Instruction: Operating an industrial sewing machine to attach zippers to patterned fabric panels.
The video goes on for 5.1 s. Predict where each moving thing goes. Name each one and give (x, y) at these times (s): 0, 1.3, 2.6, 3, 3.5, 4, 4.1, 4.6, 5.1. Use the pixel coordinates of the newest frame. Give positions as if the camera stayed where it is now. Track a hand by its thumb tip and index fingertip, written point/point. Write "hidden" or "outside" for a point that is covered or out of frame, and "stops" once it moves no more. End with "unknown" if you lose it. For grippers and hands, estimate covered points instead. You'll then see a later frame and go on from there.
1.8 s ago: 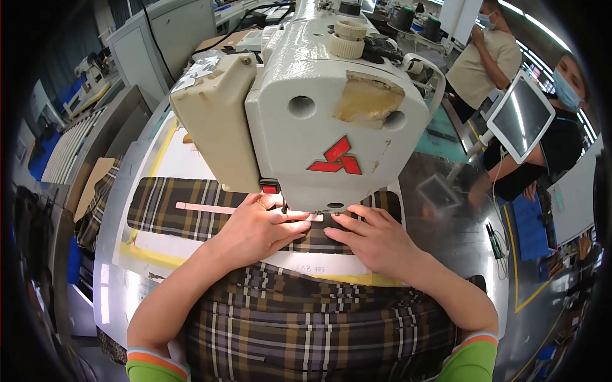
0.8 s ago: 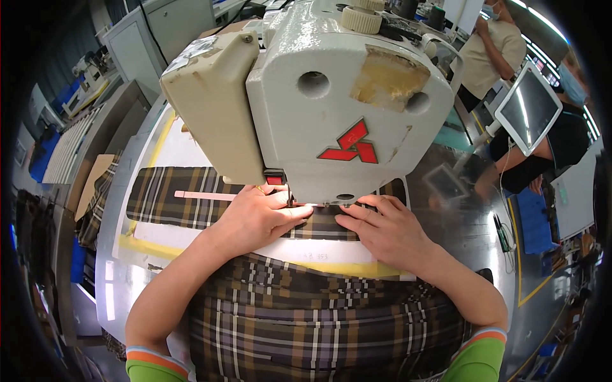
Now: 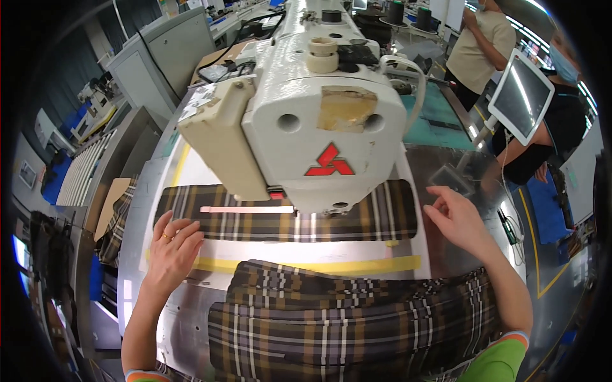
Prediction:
brown plaid fabric panel: (285, 218) (422, 235) (482, 367) (482, 367) hidden hidden hidden hidden hidden
brown plaid fabric panel: (344, 339) (344, 339) (416, 320) (417, 340) (379, 265) (362, 221) (367, 222) (372, 222) (364, 224)
left hand: (203, 244)/(205, 235) (257, 268)/(277, 256) (313, 353)/(317, 317) (340, 350)/(355, 309) (273, 280)/(267, 273) (306, 245)/(309, 224) (311, 243)/(314, 221) (312, 246)/(327, 229) (320, 248)/(330, 231)
right hand: (429, 211)/(432, 194) (504, 216)/(507, 211) (478, 309)/(484, 292) (510, 308)/(514, 301) (488, 216)/(492, 217) (482, 186)/(486, 189) (484, 188)/(488, 190) (489, 192)/(493, 191) (384, 224)/(367, 217)

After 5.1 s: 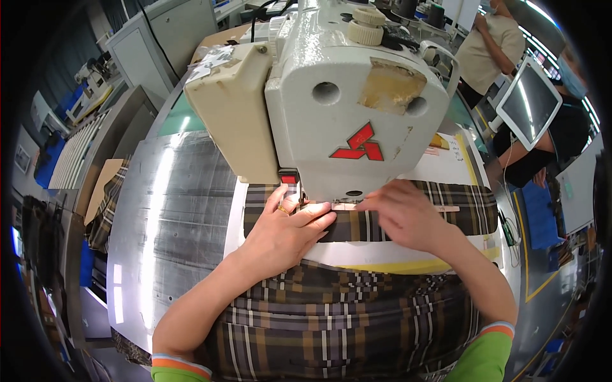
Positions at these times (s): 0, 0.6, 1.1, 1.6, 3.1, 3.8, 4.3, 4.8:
brown plaid fabric panel: (368, 214) (366, 216) (366, 214) (363, 215) (392, 200) (399, 203) (390, 207) (328, 211)
left hand: (320, 237)/(332, 219) (324, 237)/(334, 219) (318, 237)/(330, 223) (317, 237)/(330, 223) (301, 234)/(307, 222) (333, 266)/(349, 259) (385, 250)/(399, 234) (361, 225)/(376, 209)
right hand: (388, 214)/(371, 207) (375, 222)/(353, 215) (376, 220)/(354, 213) (375, 221)/(355, 213) (358, 218)/(344, 206) (419, 306)/(406, 291) (463, 199)/(460, 178) (388, 193)/(393, 172)

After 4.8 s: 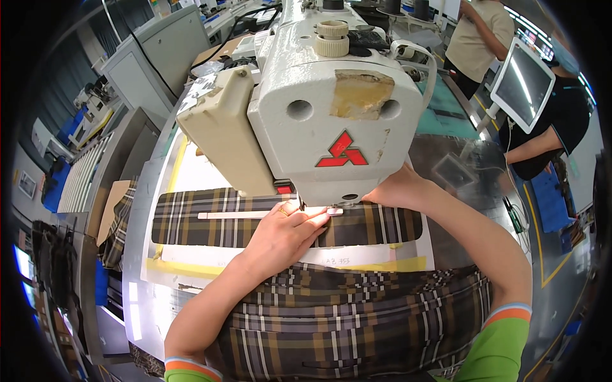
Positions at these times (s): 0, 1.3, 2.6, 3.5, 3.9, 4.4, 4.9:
brown plaid fabric panel: (287, 220) (281, 219) (271, 214) (266, 217) stops
left hand: (316, 231)/(327, 215) (308, 233)/(336, 218) (322, 226)/(319, 209) (309, 236)/(319, 222) stops
right hand: (350, 197)/(356, 174) (338, 213)/(341, 191) (343, 214)/(332, 183) (361, 228)/(340, 217) (360, 228)/(342, 219) (364, 235)/(347, 223) (364, 239)/(345, 227)

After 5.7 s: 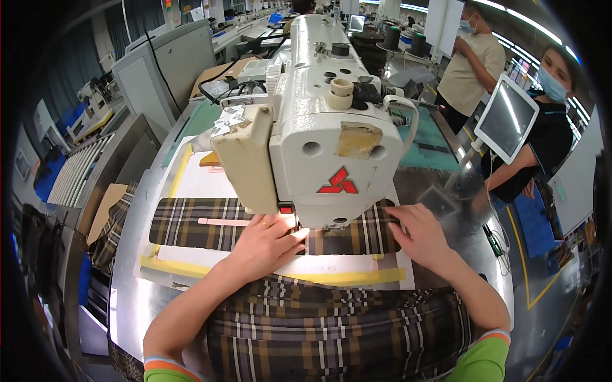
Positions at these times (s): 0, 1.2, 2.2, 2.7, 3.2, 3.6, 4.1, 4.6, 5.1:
brown plaid fabric panel: (275, 226) (356, 227) (456, 313) (456, 361) (473, 372) (473, 372) (473, 372) hidden hidden
brown plaid fabric panel: (339, 344) (339, 344) (339, 344) (339, 344) (418, 331) (406, 341) (408, 337) (360, 281) (344, 241)
left hand: (297, 248)/(303, 235) (225, 250)/(234, 243) (394, 363)/(423, 362) outside (321, 352)/(335, 320) (316, 360)/(330, 328) (310, 345)/(320, 341) (266, 268)/(259, 267) (303, 245)/(302, 229)
right hand: (393, 228)/(389, 213) (448, 220)/(456, 210) (540, 302)/(541, 302) (520, 342)/(525, 341) (470, 308)/(477, 290) (471, 310)/(478, 304) (483, 306)/(484, 301) (468, 235)/(465, 228) (469, 207)/(466, 203)

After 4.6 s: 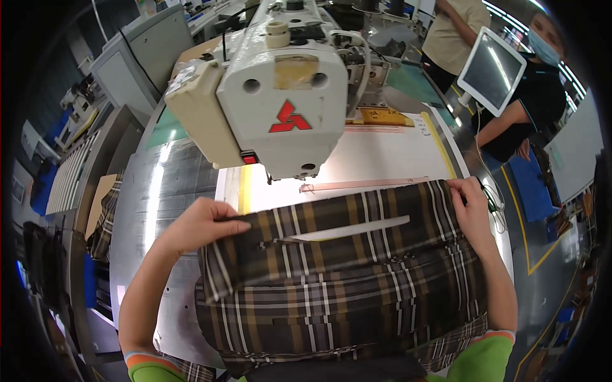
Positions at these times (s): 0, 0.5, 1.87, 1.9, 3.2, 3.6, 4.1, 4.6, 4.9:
brown plaid fabric panel: (339, 234) (336, 200) (340, 195) (341, 195) (344, 194) stops
left hand: (247, 229)/(241, 230) (284, 204)/(281, 188) (300, 211)/(307, 196) (301, 211)/(307, 196) (305, 212)/(309, 197) (301, 214)/(305, 200) (298, 214)/(303, 201) (295, 216)/(305, 203) (298, 211)/(302, 205)
right hand: (456, 190)/(453, 183) (456, 163)/(454, 159) (367, 195)/(359, 188) (352, 201)/(343, 193) (347, 197)/(327, 192) stops

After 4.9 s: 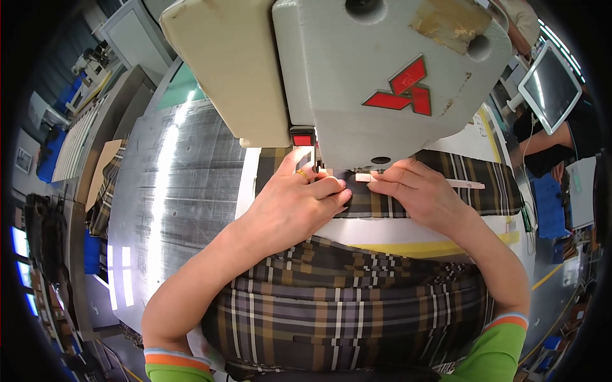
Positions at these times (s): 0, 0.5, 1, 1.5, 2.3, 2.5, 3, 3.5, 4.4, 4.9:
brown plaid fabric panel: (387, 187) (393, 180) (398, 176) (347, 179) (292, 180) (293, 180) (281, 178) stops
left hand: (335, 205)/(340, 197) (330, 203)/(341, 188) (297, 203)/(307, 190) (301, 204)/(310, 193) (340, 200)/(347, 185) (340, 200)/(346, 187) (346, 198)/(351, 186) (344, 198)/(349, 188) (340, 195)/(347, 187) (338, 196)/(345, 186)
right hand: (397, 196)/(378, 184) (397, 190)/(381, 176) (512, 168)/(514, 155) (471, 169)/(477, 152) (403, 172)/(412, 167) (399, 160)/(398, 155) (379, 178)/(370, 161) (367, 181)/(364, 162) (365, 173)/(371, 174) (358, 171)/(364, 168)

